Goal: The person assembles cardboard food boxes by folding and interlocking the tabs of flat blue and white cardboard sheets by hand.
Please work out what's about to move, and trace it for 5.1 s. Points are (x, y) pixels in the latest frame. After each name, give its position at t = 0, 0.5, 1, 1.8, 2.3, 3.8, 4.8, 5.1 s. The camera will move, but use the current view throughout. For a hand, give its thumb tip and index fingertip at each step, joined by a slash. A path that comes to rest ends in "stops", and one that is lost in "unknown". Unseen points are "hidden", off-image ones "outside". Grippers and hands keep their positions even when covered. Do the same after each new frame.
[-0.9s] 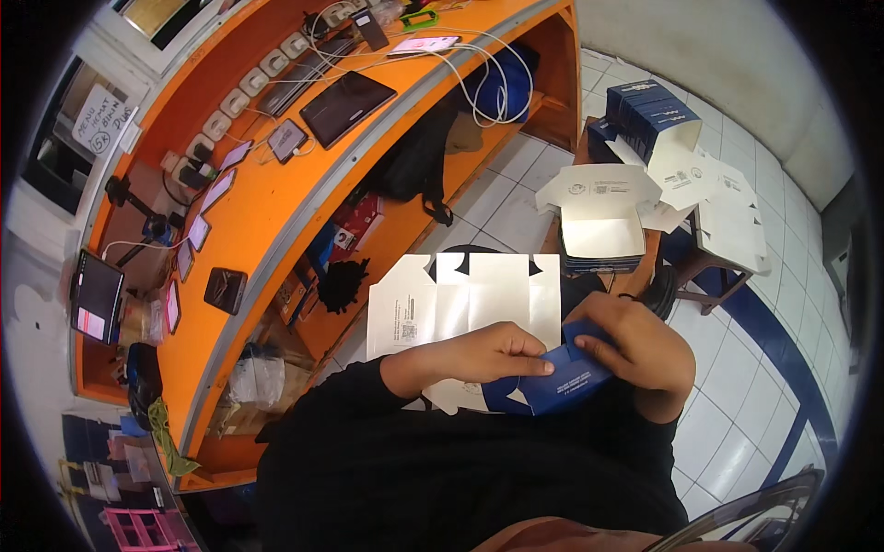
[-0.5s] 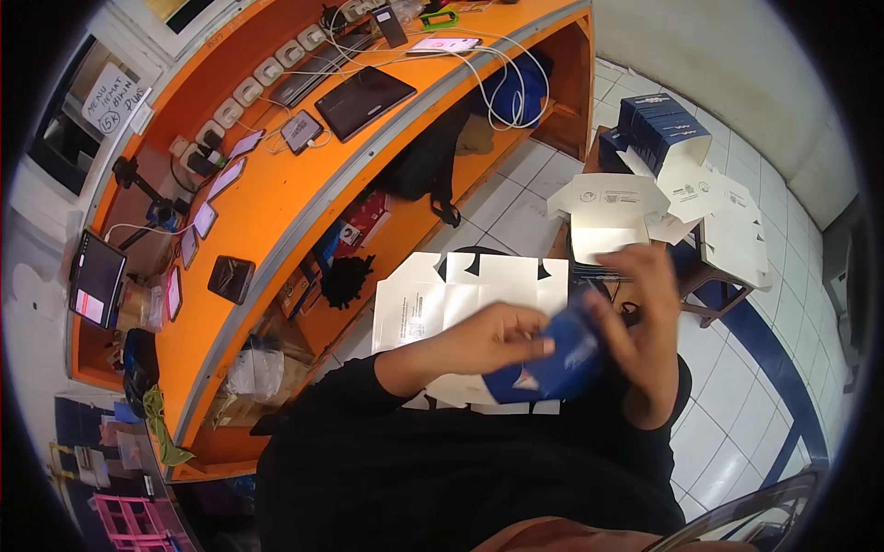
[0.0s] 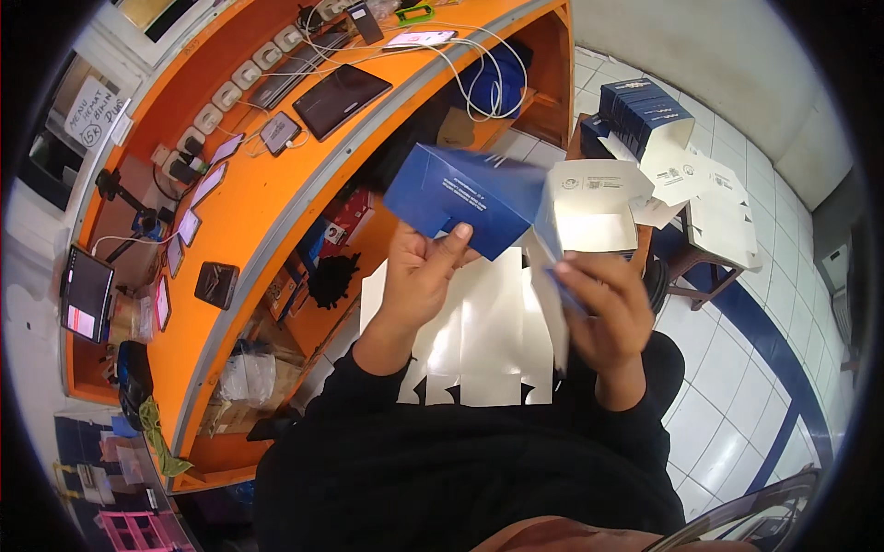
blue and white cardboard food box: (477, 207) (487, 238) (504, 183) (536, 233) (551, 246) (591, 214) (580, 222) (577, 218)
stack of nested blue and white boxes: (597, 224) (597, 224) (597, 224) (597, 224) (597, 224) (597, 224) (597, 224) (617, 252)
left hand: (465, 232)/(461, 196) (501, 265)/(510, 253) (496, 259)/(516, 224) (470, 225)/(456, 190) (429, 227)/(457, 225) (555, 195)/(545, 200) (548, 212)/(534, 214) (621, 219)/(596, 224)
right hand: (561, 291)/(561, 268) (543, 308)/(546, 276) (532, 273)/(522, 245) (576, 245)/(609, 199) (639, 265)/(637, 228) (633, 211)/(636, 203) (622, 220)/(626, 223) (621, 244)/(628, 234)

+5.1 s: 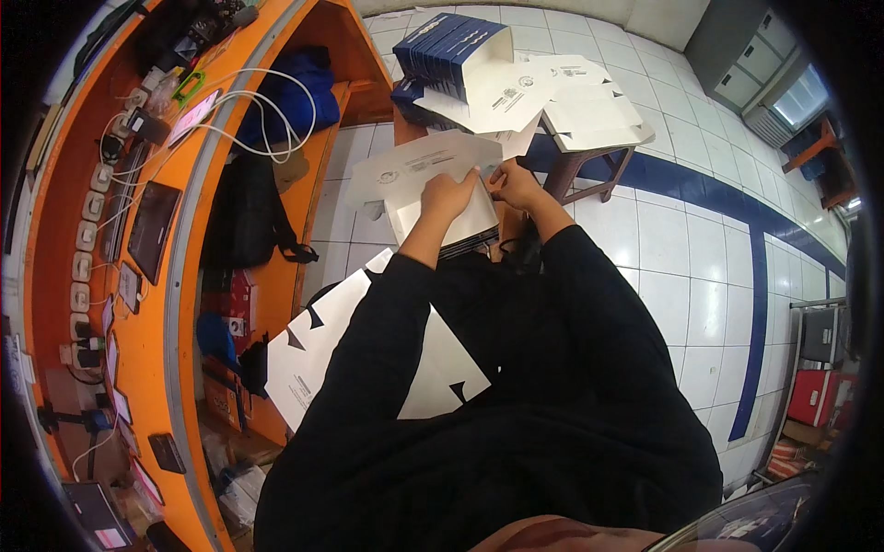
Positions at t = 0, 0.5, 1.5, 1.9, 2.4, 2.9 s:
blue and white cardboard food box: (431, 196) (427, 194) (407, 149) (430, 122) (466, 140) (464, 162)
stack of nested blue and white boxes: (463, 240) (483, 227) (466, 154) (508, 167) (484, 201) (451, 232)
left hand: (476, 174)/(454, 190) (479, 184)/(470, 177) (442, 157)/(440, 153) (474, 192)/(458, 170) (460, 225)/(462, 207) (273, 248)/(241, 240)
right hand: (491, 195)/(493, 180) (484, 182)/(490, 181) (507, 150)/(503, 126) (538, 152)/(536, 122) (547, 139)/(544, 134) (512, 175)/(526, 162)

